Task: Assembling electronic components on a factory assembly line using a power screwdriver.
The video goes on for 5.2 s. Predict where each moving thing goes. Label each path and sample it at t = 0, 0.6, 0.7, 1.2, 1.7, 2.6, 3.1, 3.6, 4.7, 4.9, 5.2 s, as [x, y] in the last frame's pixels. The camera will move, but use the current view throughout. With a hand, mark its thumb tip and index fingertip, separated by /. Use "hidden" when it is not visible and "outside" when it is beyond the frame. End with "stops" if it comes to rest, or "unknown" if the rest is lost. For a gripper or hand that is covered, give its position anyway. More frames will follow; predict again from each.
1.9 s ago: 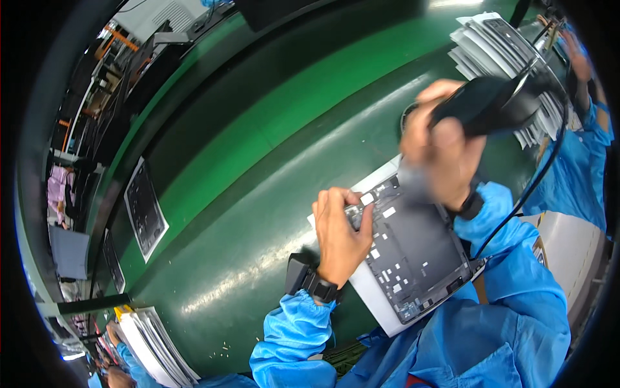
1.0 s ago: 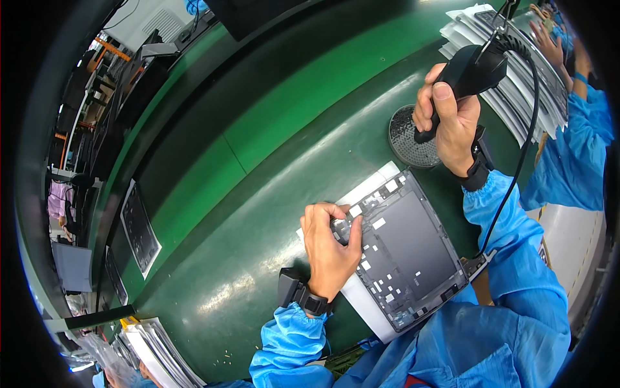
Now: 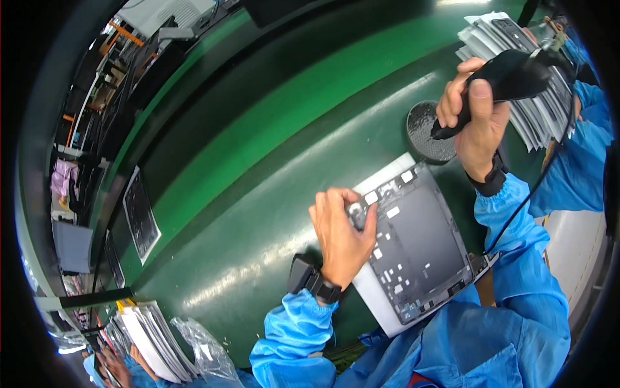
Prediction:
black electric screwdriver: [489, 87] [404, 143] [404, 146] [405, 148] [400, 156] [397, 160] [405, 146] [375, 56] stops
dark tablet housing with white sheet: [415, 242] [391, 271] [390, 272] [390, 274] [388, 276] [387, 280] [398, 279] [430, 273] [251, 112] stops
left hand: [373, 207]/[355, 198] [374, 204]/[346, 188] [375, 204]/[347, 188] [376, 205]/[350, 188] [376, 203]/[349, 189] [378, 203]/[351, 188] [379, 202]/[357, 192] [374, 208]/[366, 207] [313, 196]/[318, 198] [318, 193]/[330, 200] [468, 175]/[471, 167]
right hand: [478, 81]/[457, 68] [364, 176]/[352, 150] [364, 179]/[352, 151] [362, 183]/[354, 153] [356, 193]/[351, 159] [355, 193]/[356, 164] [370, 169]/[363, 145] [557, 242]/[550, 234] [300, 136]/[283, 125] [359, 241]/[349, 226] [571, 127]/[578, 118]

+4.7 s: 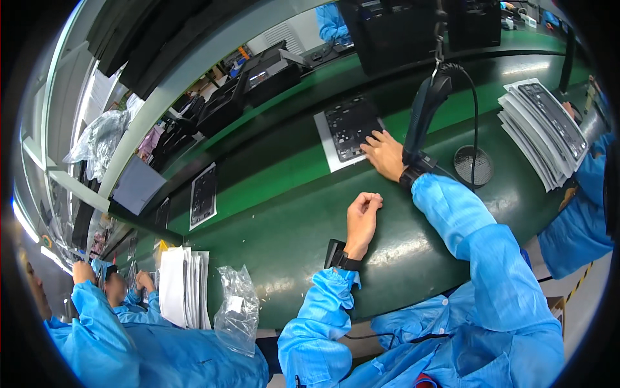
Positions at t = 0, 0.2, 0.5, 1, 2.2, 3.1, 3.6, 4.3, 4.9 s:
black electric screwdriver: [426, 109] [426, 109] [426, 109] [426, 109] [395, 130] [495, 127] [494, 128] [480, 136] [451, 147]
dark tablet housing with white sheet: [552, 116] [552, 116] [552, 116] [546, 97] [429, 233] [443, 221] [443, 220] [442, 225] [440, 228]
left hand: [377, 194]/[380, 198] [381, 193]/[387, 201] [480, 188]/[484, 187] [541, 118]/[541, 122] [410, 244]/[405, 236] [414, 204]/[413, 194] [414, 205]/[413, 194] [417, 203]/[414, 194] [419, 202]/[415, 193]
right hand: [374, 158]/[365, 148] [403, 225]/[399, 212] [560, 150]/[565, 142] [558, 131]/[562, 128] [381, 167]/[373, 123] [483, 120]/[477, 128] [482, 121]/[475, 128] [463, 132]/[455, 129] [431, 148]/[427, 148]

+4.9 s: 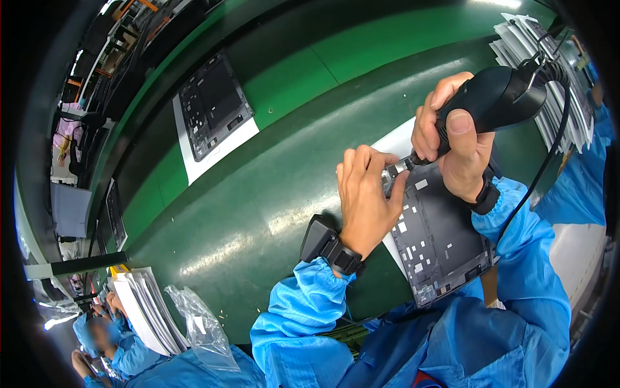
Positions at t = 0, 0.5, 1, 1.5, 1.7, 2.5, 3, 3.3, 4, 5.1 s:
black electric screwdriver: [480, 105] [479, 104] [477, 111] [471, 109] [471, 109] [514, 96] [530, 73] [528, 71] [532, 87] [449, 116]
dark tablet housing with white sheet: [441, 231] [441, 232] [442, 233] [442, 231] [442, 231] [440, 222] [441, 215] [441, 213] [441, 221] [437, 233]
right hand: [449, 108]/[433, 101] [448, 108]/[432, 101] [448, 128]/[425, 107] [442, 122]/[428, 104] [441, 123]/[426, 103] [476, 102]/[463, 73] [513, 63]/[499, 59] [511, 61]/[497, 66] [513, 82]/[489, 65] [423, 127]/[408, 106]

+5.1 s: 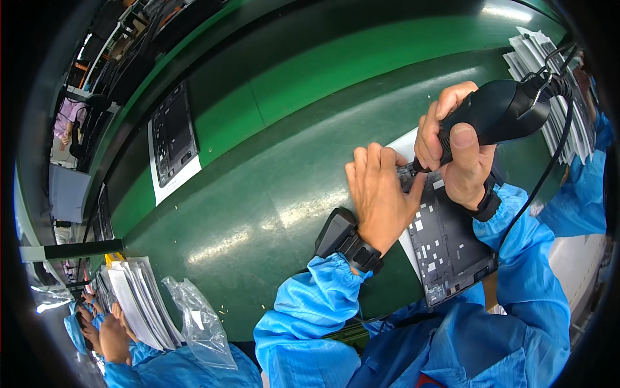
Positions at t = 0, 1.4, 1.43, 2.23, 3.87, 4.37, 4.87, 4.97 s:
black electric screwdriver: [486, 116] [478, 128] [478, 128] hidden hidden hidden hidden hidden
dark tablet housing with white sheet: [449, 236] [451, 237] [451, 237] [495, 252] hidden [386, 93] [408, 31] [408, 31]
left hand: [417, 174]/[403, 165] [417, 175]/[403, 164] [417, 176]/[403, 164] [404, 187]/[405, 174] [324, 152]/[330, 141] [243, 72]/[253, 74] [241, 55]/[224, 50] [274, 45]/[265, 39]
right hand: [454, 126]/[437, 105] [454, 139]/[436, 113] [453, 139]/[436, 114] [572, 227]/[568, 213] [455, 211]/[457, 184] [527, 224]/[522, 210] [571, 125]/[579, 116] [565, 113]/[571, 107]

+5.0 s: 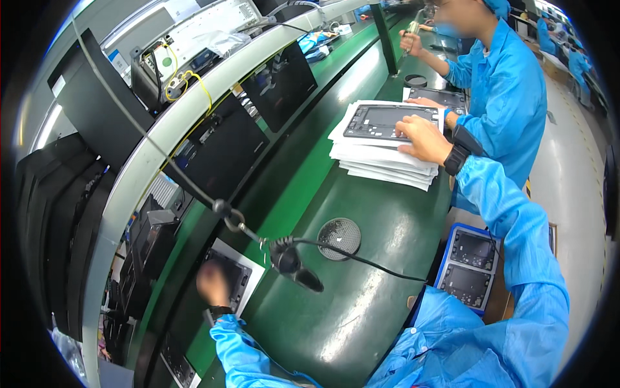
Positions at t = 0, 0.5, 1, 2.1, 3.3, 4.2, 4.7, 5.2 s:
black electric screwdriver: [294, 267] [294, 267] [294, 267] [340, 249] [326, 195] [283, 257] [280, 262] hidden
dark tablet housing with white sheet: [389, 122] [382, 117] [289, 198] [353, 303] [349, 294] [355, 303] [352, 306] hidden
left hand: [219, 262]/[213, 259] [329, 171]/[347, 160] [268, 215]/[269, 209] [319, 298]/[306, 294] [321, 295]/[313, 289] [324, 288]/[316, 283] [325, 289]/[317, 283] unknown
right hand: [408, 145]/[408, 134] [390, 150]/[387, 137] [372, 209]/[354, 174] [347, 249]/[338, 221] [327, 192]/[329, 198] [291, 255]/[293, 248] [289, 256]/[295, 259] unknown

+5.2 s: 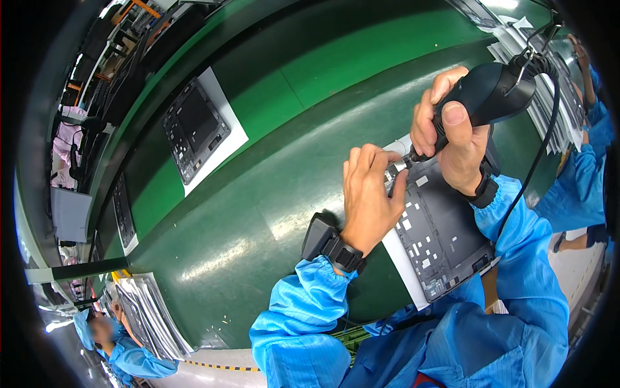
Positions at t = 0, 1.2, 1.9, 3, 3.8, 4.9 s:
black electric screwdriver: hidden [478, 103] [472, 104] [554, 81] [548, 76] [468, 111]
dark tablet housing with white sheet: hidden [444, 231] [443, 232] [447, 215] [451, 216] [445, 233]

